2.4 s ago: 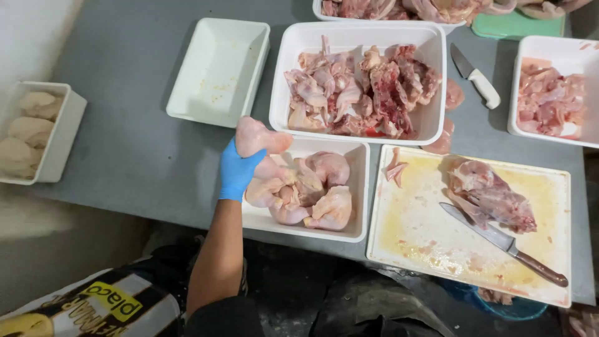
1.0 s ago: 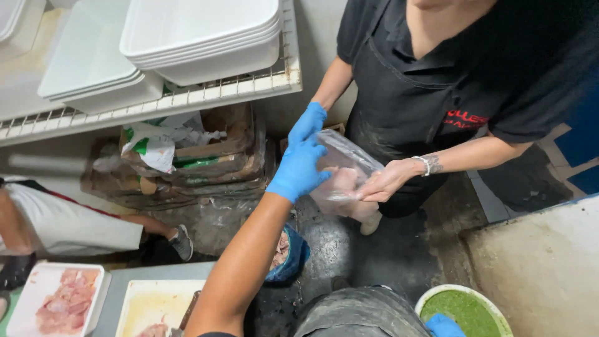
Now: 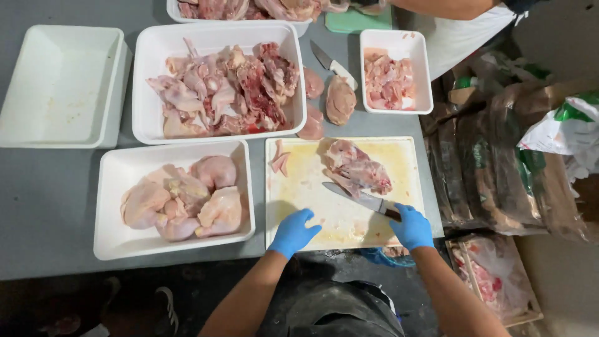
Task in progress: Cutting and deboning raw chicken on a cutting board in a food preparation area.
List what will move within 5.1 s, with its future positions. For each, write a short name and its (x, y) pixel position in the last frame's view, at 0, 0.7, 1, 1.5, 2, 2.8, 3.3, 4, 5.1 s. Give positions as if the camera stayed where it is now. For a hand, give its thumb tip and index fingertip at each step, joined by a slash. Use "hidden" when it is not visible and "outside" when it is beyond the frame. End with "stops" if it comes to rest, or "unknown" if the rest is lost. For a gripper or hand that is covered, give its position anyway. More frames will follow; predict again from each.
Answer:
large chef's knife with brown handle: (367, 200) (433, 232) (428, 201) (399, 172) (395, 174) (433, 209) (427, 223) (421, 226) (417, 271)
raw chicken carcass section: (356, 168) (372, 181) (376, 186) (375, 188) (377, 201) (385, 200) (383, 207) (381, 201) (379, 203)
small chicken trimming: hidden hidden hidden hidden hidden (429, 150) (429, 150) (429, 150) (465, 61)
left hand: (320, 228)/(312, 216) (363, 190)/(354, 168) (375, 207)/(354, 178) (371, 212)/(352, 182) (362, 211)/(357, 188) (378, 210)/(376, 179) (375, 200)/(375, 200) (377, 195)/(375, 196) (390, 80)/(404, 70)
right hand: (390, 221)/(395, 206) (447, 268)/(452, 265) (436, 223)/(433, 224) (409, 182)/(414, 197) (405, 191)/(419, 209) (446, 235)/(443, 242) (438, 246)/(435, 254) (424, 239)/(434, 260) (413, 285)/(412, 291)

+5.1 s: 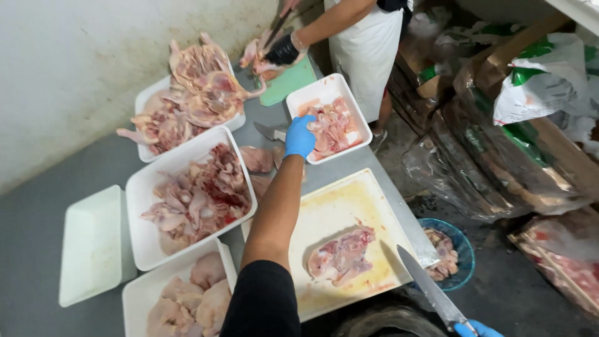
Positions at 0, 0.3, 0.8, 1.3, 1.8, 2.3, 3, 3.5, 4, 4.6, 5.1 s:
large chef's knife with brown handle: (437, 298) (431, 280) (399, 263) (383, 260) (390, 257) (387, 255) (375, 265) (351, 254) (359, 236) (375, 257) (375, 257)
raw chicken carcass section: (341, 255) (341, 255) (335, 247) (331, 258) (313, 233) (327, 249) (328, 247) (326, 250) (309, 259) (317, 261) (317, 261)
small chicken trimming: hidden hidden hidden hidden hidden hidden hidden hidden (341, 240) (289, 236) hidden
left hand: (304, 135)/(314, 121) (298, 142)/(306, 131) (323, 263)/(319, 248) (327, 274)/(314, 252) (314, 264)/(303, 236) (326, 280)/(310, 241) (330, 278)/(314, 241) (330, 278)/(312, 241) (343, 254)/(330, 242) (299, 238)/(296, 235) (302, 204)/(282, 183)
right hand: (440, 315)/(444, 320) (447, 310)/(445, 313) (418, 290)/(421, 294) (398, 285)/(405, 282) (404, 285)/(411, 281) (408, 273)/(416, 275) (380, 277)/(396, 291) (363, 272)/(373, 280) (368, 262)/(376, 277) (376, 274)/(400, 272) (390, 285)/(395, 281)

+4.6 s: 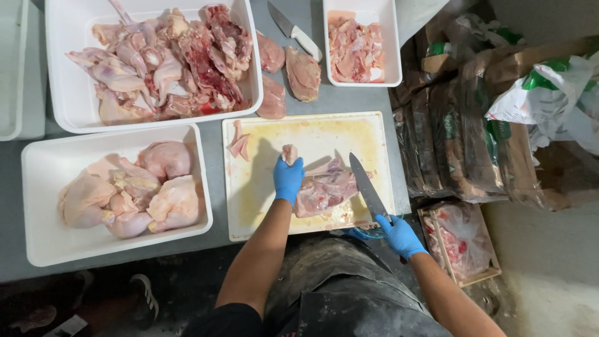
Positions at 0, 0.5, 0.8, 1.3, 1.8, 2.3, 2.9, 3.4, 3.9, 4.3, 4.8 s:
large chef's knife with brown handle: (371, 197) (368, 197) (369, 201) (344, 162) (331, 169) (336, 168) (339, 202) (351, 210) (338, 198) (347, 197) (346, 193)
raw chicken carcass section: (327, 189) (327, 189) (337, 183) (339, 180) (325, 193) (327, 190) (321, 177) (317, 178) (319, 175) (323, 179) (327, 175)
left hand: (302, 159)/(295, 155) (346, 122)/(327, 89) (323, 207)/(313, 179) (331, 195)/(322, 178) (315, 208)/(312, 193) (316, 197)/(314, 191) (299, 188)/(302, 181) (298, 182)/(299, 177) (303, 181)/(305, 179) (308, 193)/(301, 176) (310, 198)/(307, 185)
right hand: (373, 212)/(386, 215) (377, 223)/(376, 222) (379, 223)/(378, 222) (354, 193)/(360, 186) (341, 198)/(348, 187) (342, 197)/(350, 190) (350, 229)/(365, 228) (378, 236)/(384, 230) (358, 220)/(369, 216) (370, 225)/(382, 224) (359, 219)/(369, 221)

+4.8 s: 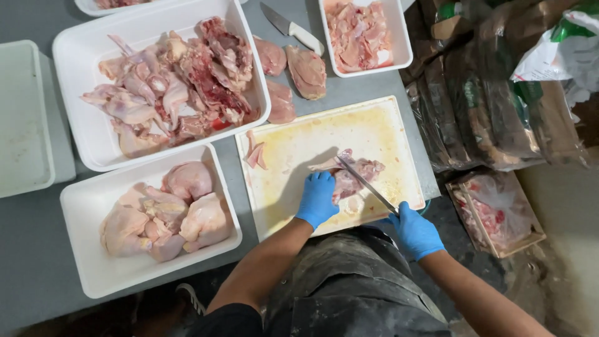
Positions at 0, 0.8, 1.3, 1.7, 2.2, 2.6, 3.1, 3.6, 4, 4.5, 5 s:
large chef's knife with brown handle: (373, 189) (368, 177) (361, 190) (352, 188) (379, 208) (375, 218) (367, 180) (373, 190) (358, 184) (354, 183) (376, 196)
raw chicken carcass section: (351, 175) (340, 168) (343, 172) (348, 178) (347, 190) (353, 188) (339, 196) (358, 176) (349, 163) (351, 160) (342, 169)
left hand: (336, 200)/(332, 186) (330, 182)/(326, 178) (321, 182)/(321, 181) (322, 185)/(322, 184) (314, 190)/(313, 186) (314, 189)/(313, 189) (314, 195)/(312, 184) (328, 197)/(324, 190) (321, 186)/(322, 183) (321, 186)/(322, 182) (313, 188)/(309, 179)
right hand: (390, 215)/(401, 215) (388, 202)/(398, 200) (384, 215)/(392, 203) (374, 210)/(383, 200) (402, 229)/(419, 229) (392, 228)/(409, 247) (392, 205)/(398, 218) (396, 218)/(401, 217) (386, 203)/(390, 199) (376, 196)/(380, 192) (399, 205)/(403, 205)

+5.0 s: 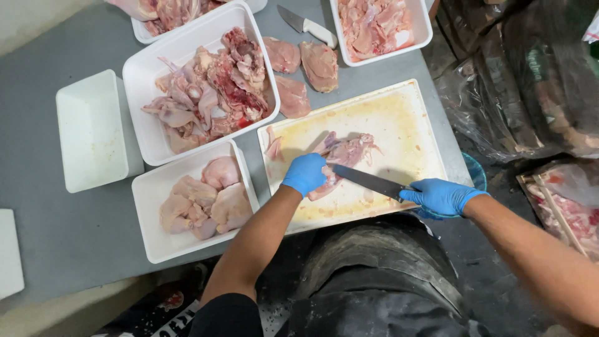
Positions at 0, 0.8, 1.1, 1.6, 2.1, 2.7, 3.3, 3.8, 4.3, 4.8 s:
large chef's knife with brown handle: (377, 183) (349, 199) (353, 197) (339, 213) (386, 212) (432, 194) (399, 171) (390, 179) stops
raw chicken carcass section: (339, 157) (344, 157) (336, 154) (324, 151) (324, 151) (339, 140) (342, 157) (345, 152) (346, 150) (345, 157)
small chicken trimming: hidden hidden (310, 160) (306, 124) hidden hidden hidden hidden hidden hidden
left hand: (325, 178)/(323, 169) (326, 171)/(326, 166) (309, 165)/(309, 162) (307, 131)/(304, 127) (337, 58)/(334, 38) (328, 154)/(325, 143) (332, 177)/(324, 162) (326, 165)/(322, 156) (330, 153)/(328, 154) (342, 171)/(333, 165)
right hand: (396, 192)/(411, 194) (363, 210)/(375, 231) (366, 209)/(378, 228) (363, 218)/(379, 236) (405, 226)/(416, 244) (454, 213)/(454, 226) (425, 190)/(432, 190) (410, 199)/(419, 198) (402, 202)/(413, 205) (398, 203)/(412, 206)

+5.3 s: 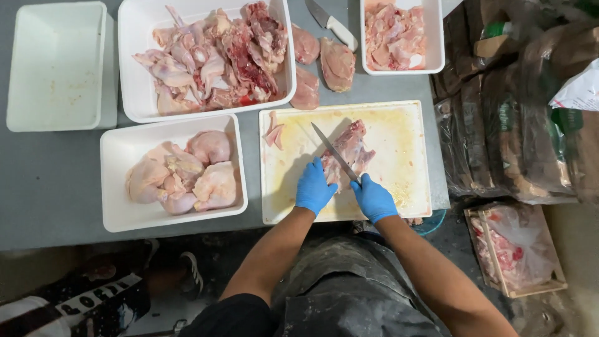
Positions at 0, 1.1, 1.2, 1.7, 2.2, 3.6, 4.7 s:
large chef's knife with brown handle: (341, 160) (367, 169) (369, 170) (375, 177) (402, 184) (536, 187) (367, 191)
raw chicken carcass section: (344, 154) (338, 153) (339, 150) (337, 148) (336, 141) (348, 186) (348, 183)
left hand: (335, 185)/(317, 160) (332, 169)/(322, 172) (330, 171)/(322, 164) (324, 170)/(324, 161) (327, 168)/(320, 161) (318, 192)/(311, 182) (323, 201)/(308, 190)
right hand: (354, 185)/(364, 191) (382, 191)/(391, 196) (383, 194)/(393, 199) (387, 204)/(396, 208) (411, 223)/(419, 213) (468, 213)/(461, 229) (362, 227)/(377, 234)

